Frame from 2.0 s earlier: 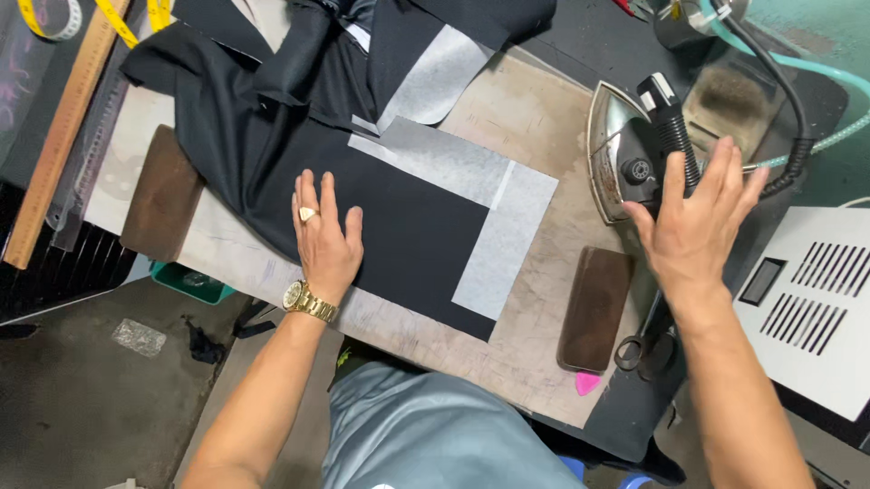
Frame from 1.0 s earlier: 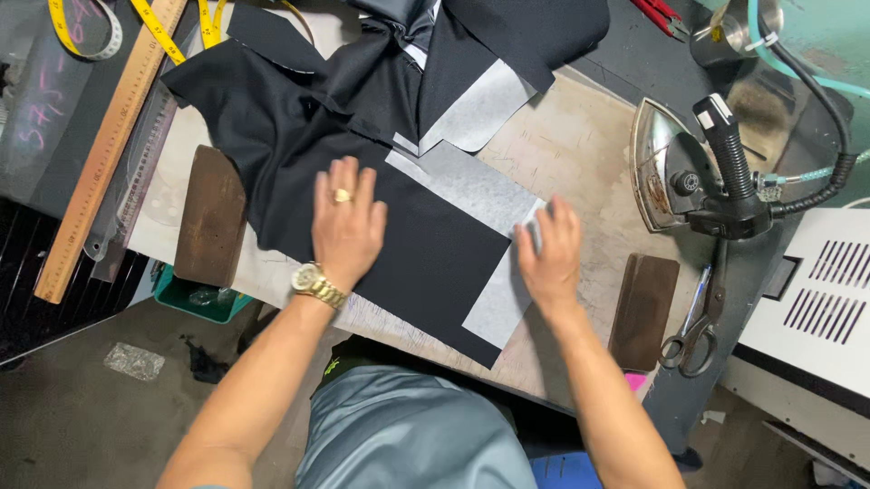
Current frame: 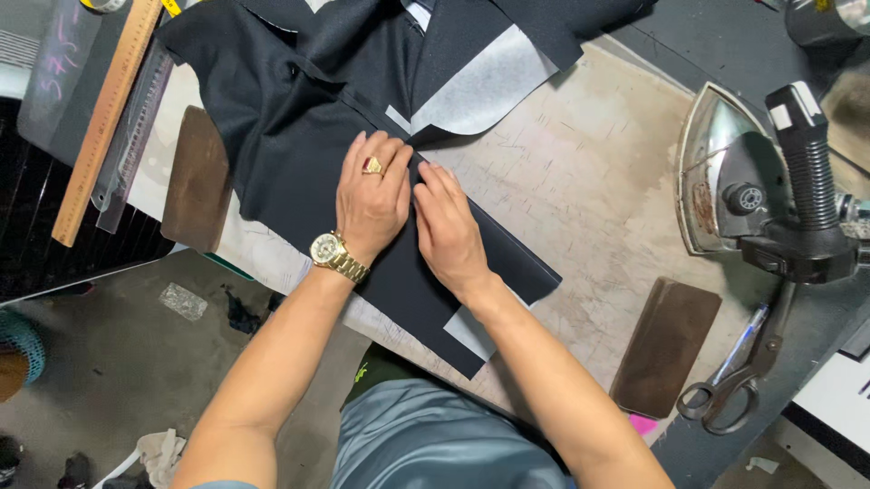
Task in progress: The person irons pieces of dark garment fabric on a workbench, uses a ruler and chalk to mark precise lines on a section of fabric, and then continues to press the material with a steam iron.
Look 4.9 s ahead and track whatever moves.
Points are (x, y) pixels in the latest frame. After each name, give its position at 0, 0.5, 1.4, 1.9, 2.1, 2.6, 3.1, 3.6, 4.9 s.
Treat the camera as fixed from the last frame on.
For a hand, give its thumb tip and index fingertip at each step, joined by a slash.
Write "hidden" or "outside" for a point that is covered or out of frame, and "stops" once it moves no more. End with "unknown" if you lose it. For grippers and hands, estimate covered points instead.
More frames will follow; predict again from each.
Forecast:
left hand: (411, 169)/(414, 148) (390, 151)/(395, 129) (386, 155)/(389, 130) (386, 155)/(391, 131) (385, 153)/(394, 131) (390, 154)/(400, 136) (385, 144)/(400, 130) (389, 154)/(402, 137) (392, 149)/(410, 137)
right hand: (416, 201)/(416, 185) (412, 172)/(411, 156) (522, 210)/(567, 190) (439, 190)/(436, 176) (449, 165)/(452, 154) (458, 150)/(470, 137) (402, 185)/(403, 168) (400, 183)/(401, 170) (397, 185)/(400, 178)

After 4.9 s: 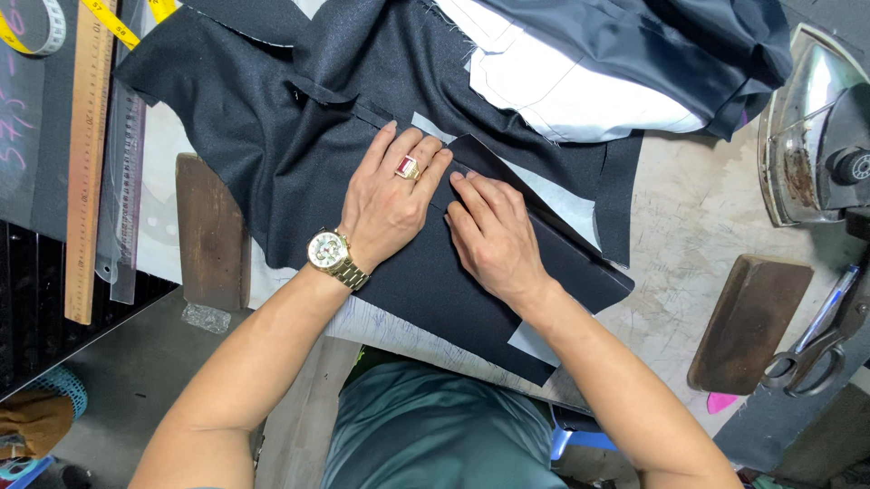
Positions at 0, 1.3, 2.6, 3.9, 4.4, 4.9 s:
dark garment with white interfacing: (421, 130) (419, 128) (419, 130) (421, 136) (430, 140) (428, 148)
left hand: (431, 169)/(449, 150) (434, 175)/(448, 152) (441, 194)/(454, 159) (452, 200)/(471, 165) (517, 122)/(518, 115) (581, 276)/(601, 247)
right hand: (444, 210)/(446, 202) (456, 215)/(461, 202) (460, 213)/(466, 201) (524, 248)/(525, 228) (562, 289)/(564, 277) (595, 304)/(599, 287)

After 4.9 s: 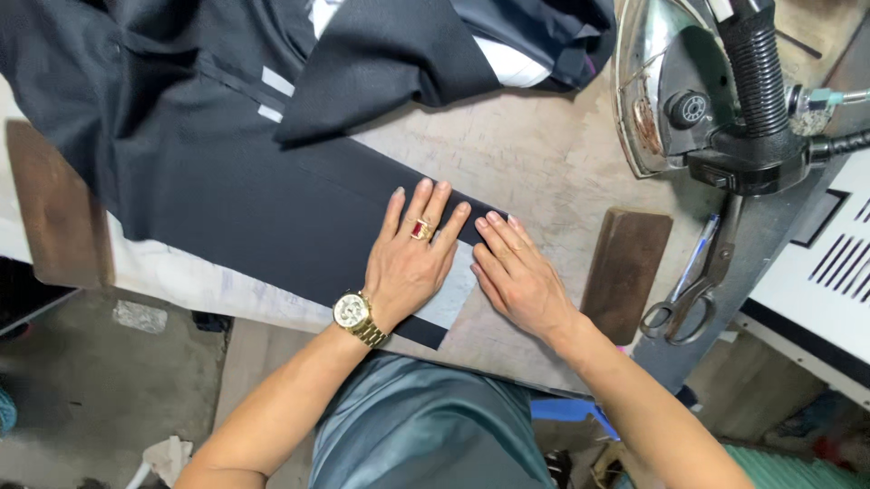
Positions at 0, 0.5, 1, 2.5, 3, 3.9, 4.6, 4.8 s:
steam iron with black handle: (700, 102) (700, 102) (700, 102) (700, 102) (700, 102) (633, 219) (553, 227) (549, 227)
rectangular dark wooden block: (625, 274) (625, 274) (521, 314) (506, 321) stops
left hand: (456, 237)/(468, 205) (469, 238)/(484, 203) (467, 238)/(483, 205) (465, 238)/(474, 199) (466, 238)/(472, 200) (466, 243)/(469, 207) (434, 216)/(433, 175) (429, 215)/(426, 173)
right hand: (469, 263)/(471, 246) (530, 258)/(543, 237) (501, 336)/(496, 311) (488, 275)/(491, 249) (490, 274)/(492, 249) (646, 254)/(654, 207) (530, 264)/(547, 225) (532, 265)/(546, 225)

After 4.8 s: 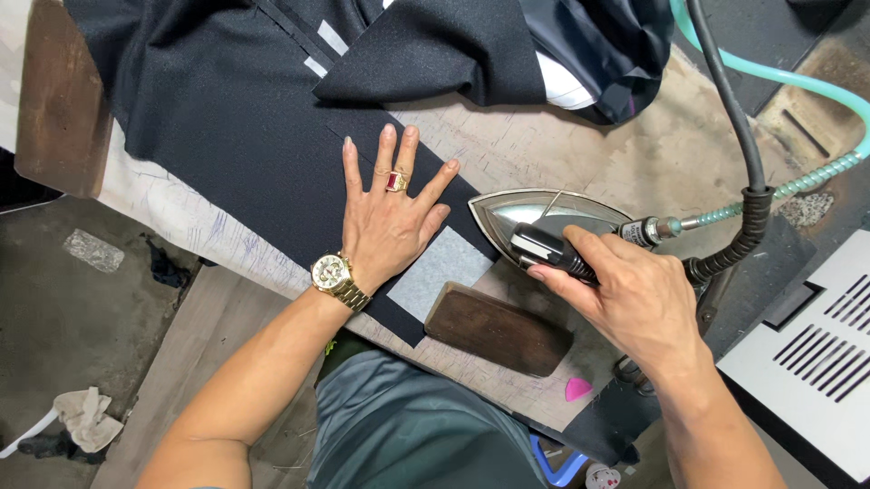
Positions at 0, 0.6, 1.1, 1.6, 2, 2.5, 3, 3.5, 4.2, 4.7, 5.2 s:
steam iron with black handle: (560, 244) (533, 229) (522, 225) (522, 225) (522, 225) (522, 225) (522, 225) (522, 225) (516, 222) (432, 162) (404, 146)
dark garment with white interfacing: (324, 75) (324, 75) (322, 65) (319, 63) (327, 65) (339, 70) (334, 58) (334, 57) (327, 53) (334, 58) (327, 55)
left hand: (446, 204)/(456, 162) (435, 194)/(436, 146) (344, 114)/(350, 90) (326, 91)/(324, 77) (345, 83)/(329, 76) (338, 37)/(318, 45) (315, 75)/(332, 61) (326, 79)/(342, 66) (341, 93)/(330, 66) (332, 87)/(332, 63) (281, 54)/(308, 31)
right hand: (542, 273)/(563, 238) (505, 248)/(536, 212) (540, 298)/(567, 279) (563, 301)/(563, 280) (470, 297)/(492, 279) (323, 138)/(327, 99) (316, 128)/(338, 100) (367, 204)/(376, 181) (492, 252)/(532, 205) (389, 163)/(443, 163) (363, 141)/(419, 140)

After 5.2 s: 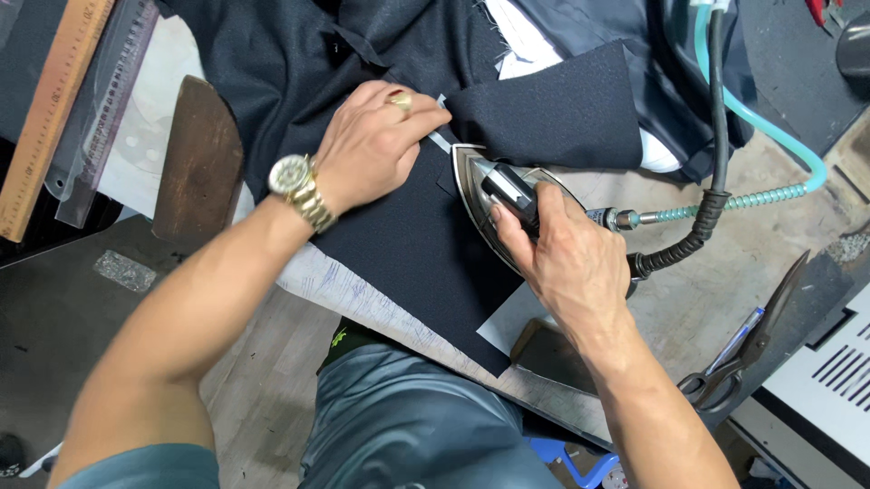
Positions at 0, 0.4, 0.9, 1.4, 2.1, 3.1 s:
steam iron with black handle: (523, 213) (526, 213) (529, 215) (567, 236) (612, 258) (762, 307)
rectangular dark wooden block: (563, 360) (563, 360) (563, 360) (563, 360) (563, 360) (580, 252)
tapered brown wooden block: (197, 163) (204, 163) (377, 214) (419, 184) (434, 187) (434, 187)
left hand: (416, 134)/(446, 117) (246, 200)/(194, 158) (373, 252)/(365, 219) (410, 217)/(423, 182) (523, 362)/(553, 332) (536, 254)/(569, 241)
right hand: (496, 214)/(542, 211) (498, 214)/(542, 212) (503, 213)/(536, 196) (547, 238)/(577, 228) (585, 267)/(620, 257) (832, 283)/(817, 284)

